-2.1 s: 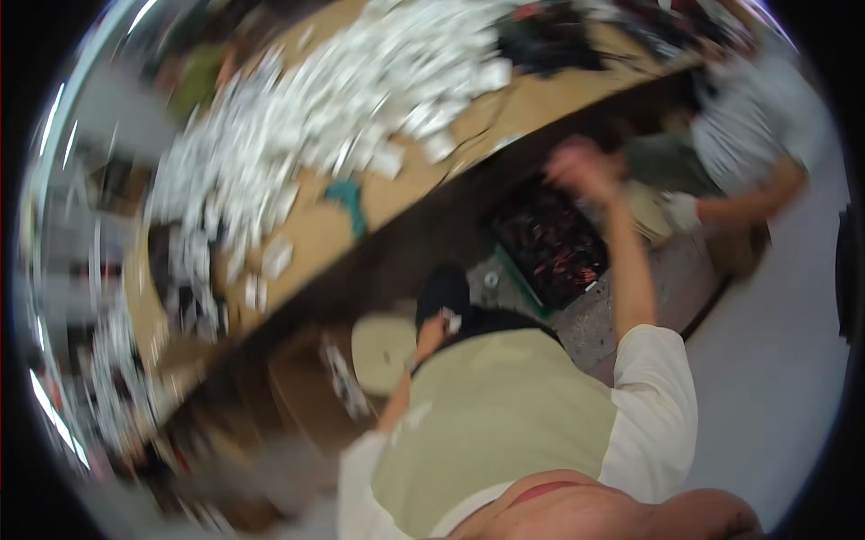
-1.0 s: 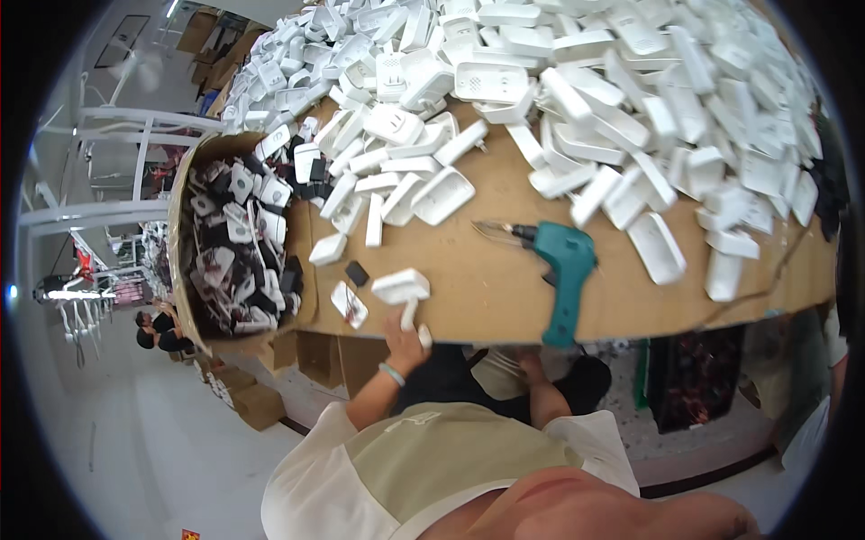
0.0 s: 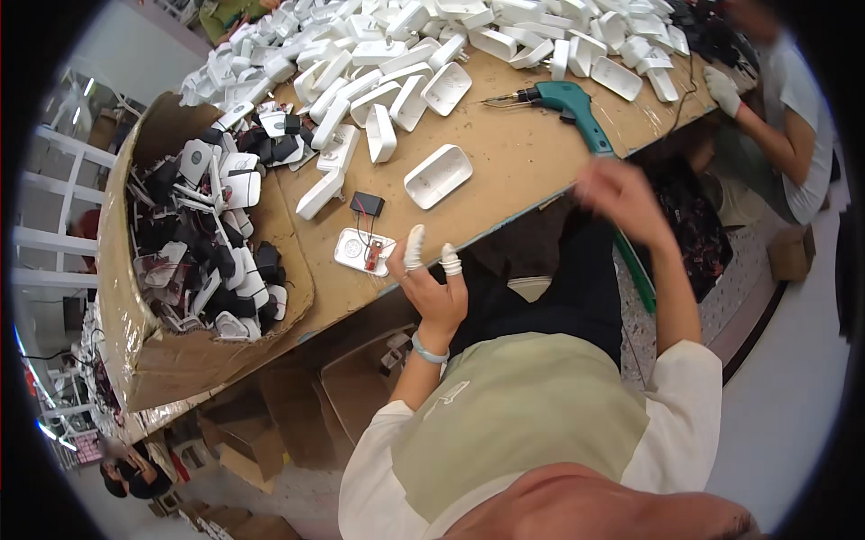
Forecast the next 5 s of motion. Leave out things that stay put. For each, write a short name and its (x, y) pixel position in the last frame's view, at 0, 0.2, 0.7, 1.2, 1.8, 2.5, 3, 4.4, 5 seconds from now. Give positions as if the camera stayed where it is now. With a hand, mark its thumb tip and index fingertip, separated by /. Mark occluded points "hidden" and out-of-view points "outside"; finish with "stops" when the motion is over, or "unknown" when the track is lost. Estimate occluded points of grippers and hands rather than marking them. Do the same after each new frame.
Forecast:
teal soldering gun: (568, 103) (578, 101) (638, 122) (620, 146) (598, 171) (552, 191) (546, 193) (561, 188) (592, 190)
white plastic casing: (438, 175) (438, 175) (438, 175) (462, 157) (462, 160) stops
white cover with wired black module: (365, 250) (365, 250) (365, 250) (365, 250) (393, 256) (425, 250) (425, 252) (427, 251) (415, 232)
left hand: (450, 248)/(419, 227) (451, 247)/(419, 223) (435, 207)/(410, 195) (434, 193)/(415, 179) (430, 235)/(420, 226) (456, 195)/(444, 187) (464, 195)/(446, 192) (460, 197)/(447, 188) (471, 200)/(455, 196)
right hand: (580, 200)/(581, 200) (582, 122)/(616, 116) (610, 159)/(604, 151) (600, 189)/(585, 159) (576, 212)/(575, 185) (556, 216)/(556, 205) (552, 217)/(552, 206) (562, 216)/(561, 203) (583, 226)/(584, 209)

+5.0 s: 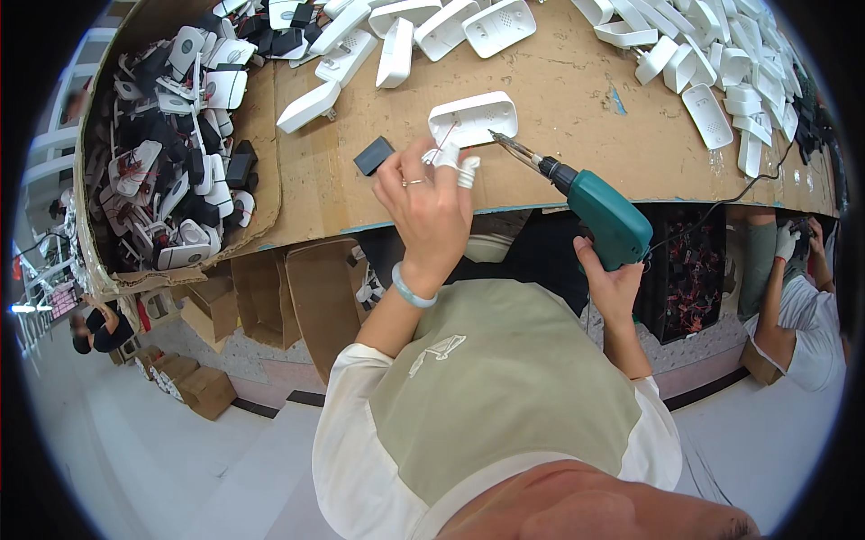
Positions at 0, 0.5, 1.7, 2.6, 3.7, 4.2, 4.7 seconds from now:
teal soldering gun: (605, 213) (597, 210) (555, 188) (557, 189) (572, 196) (559, 186) (571, 191)
white cover with wired black module: (387, 184) (397, 200) (395, 202) hidden (395, 200) stops
left hand: (463, 165)/(447, 156) (446, 168)/(442, 155) (455, 146)/(444, 141) unknown
right hand: (577, 241)/(587, 224) (569, 236)/(580, 223) (552, 212)/(560, 196) (555, 213)/(561, 195) (562, 222)/(570, 211) (553, 212)/(559, 199) (559, 216)/(565, 202)

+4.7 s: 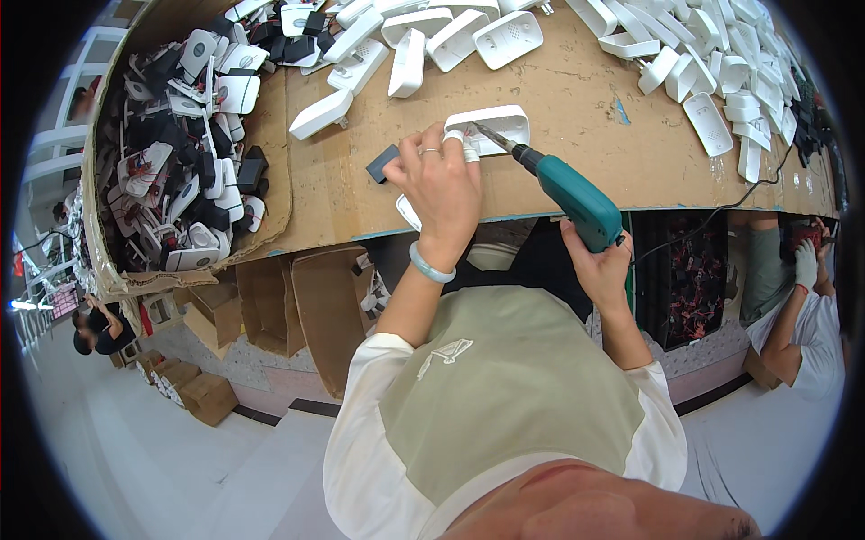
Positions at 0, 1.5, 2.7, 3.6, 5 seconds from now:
teal soldering gun: (577, 198) (626, 178) (660, 144) (677, 189) (697, 197)
white plastic casing: (407, 62) (407, 62) (407, 62) (425, 109) (415, 93)
left hand: (464, 157)/(455, 144) (409, 308)/(406, 303) (336, 36)/(300, 39) (459, 168)/(454, 143) (139, 465)/(139, 483)
right hand: (565, 223)/(571, 209) (592, 215)/(603, 196) (619, 169)/(635, 144) (627, 208)/(648, 183) (638, 213)/(660, 189)

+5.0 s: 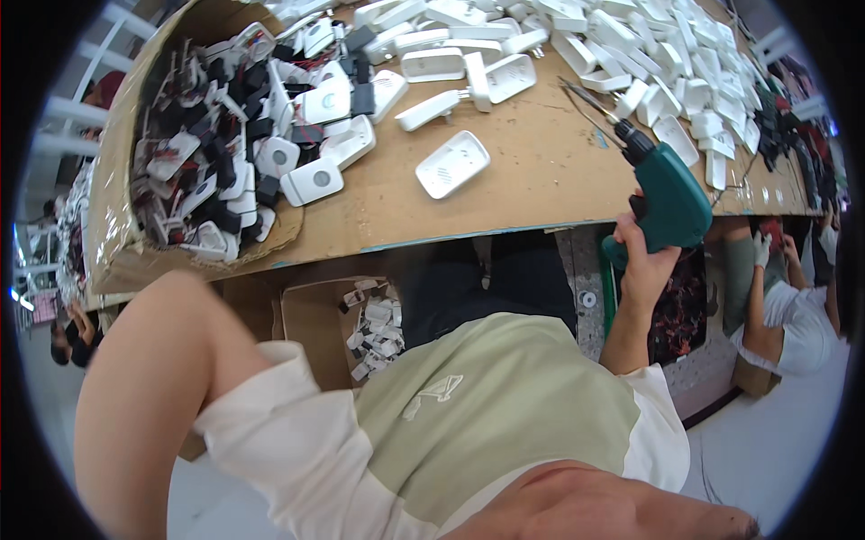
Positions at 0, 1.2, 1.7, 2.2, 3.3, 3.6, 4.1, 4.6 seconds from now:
teal soldering gun: (670, 193) (656, 193) (641, 192) (637, 192) (621, 252) (605, 263) (612, 251) (609, 244)
white plastic casing: (430, 111) (430, 111) (430, 111) (430, 111) (430, 111) (430, 111) (449, 139) (451, 138)
white cover with wired black module: hidden hidden (273, 109) (399, 176) (399, 176) (409, 188) (396, 192) (406, 193)
left hand: (108, 467)/(107, 487) (80, 239)/(36, 251) (254, 128)/(243, 113) (454, 191)/(442, 169) (442, 207)/(463, 179) (462, 211)/(454, 161) (456, 181)/(462, 152) (445, 232)/(416, 177)
right hand: (623, 213)/(639, 192) (605, 214)/(618, 190) (600, 217)/(614, 197) (597, 224)/(613, 196) (586, 271)/(601, 255) (577, 283)/(593, 263) (581, 269)/(591, 258) (581, 264)/(591, 251)

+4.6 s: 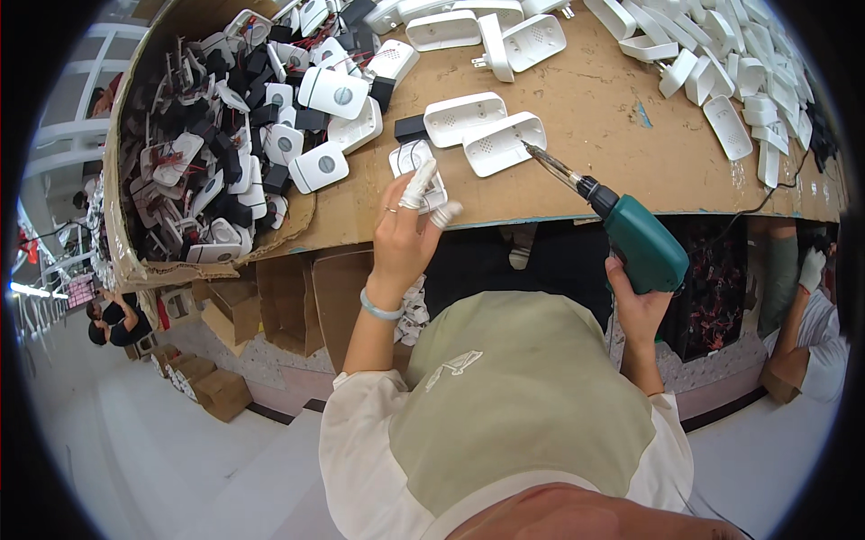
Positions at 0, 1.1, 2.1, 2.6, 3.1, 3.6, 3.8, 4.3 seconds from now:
teal soldering gun: (643, 240) (617, 226) (606, 217) (602, 217) stops
white cover with wired black module: (418, 175) (437, 188) stops
left hand: (461, 218)/(424, 161) (505, 169)/(500, 164) (509, 159)/(507, 158) (508, 158)/(507, 156) (504, 163)/(507, 151) stops
right hand: (610, 260)/(623, 246) (604, 246)/(612, 233) (600, 240)/(610, 220) (602, 239)/(606, 227) (600, 245)/(609, 218) stops

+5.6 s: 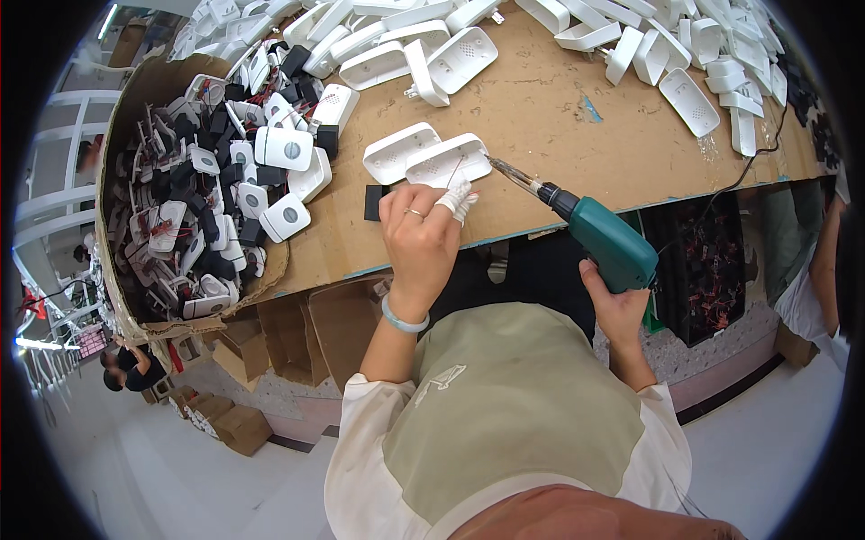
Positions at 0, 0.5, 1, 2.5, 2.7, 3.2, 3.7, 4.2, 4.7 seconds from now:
teal soldering gun: hidden (578, 228) (569, 224) (603, 234) (603, 233) (642, 233) (615, 219) (616, 218) (609, 201)
white plastic casing: (447, 162) (447, 162) (455, 158) (459, 158) (460, 158) (358, 271) (406, 306) hidden hidden
white cover with wired black module: (395, 213) (396, 213) (398, 222) (399, 223) (400, 222) (380, 307) hidden hidden hidden
white cover with wired black module: (284, 148) (284, 148) (284, 148) (284, 148) (284, 148) (284, 148) (284, 148) (289, 137) (335, 186)
left hand: (456, 204)/(455, 191) (440, 179)/(438, 160) (455, 175)/(449, 168) (454, 176)/(449, 174) (454, 176)/(448, 173) (372, 284)/(363, 260) (425, 326)/(415, 320) (301, 132)/(270, 130) (402, 190)/(382, 161)

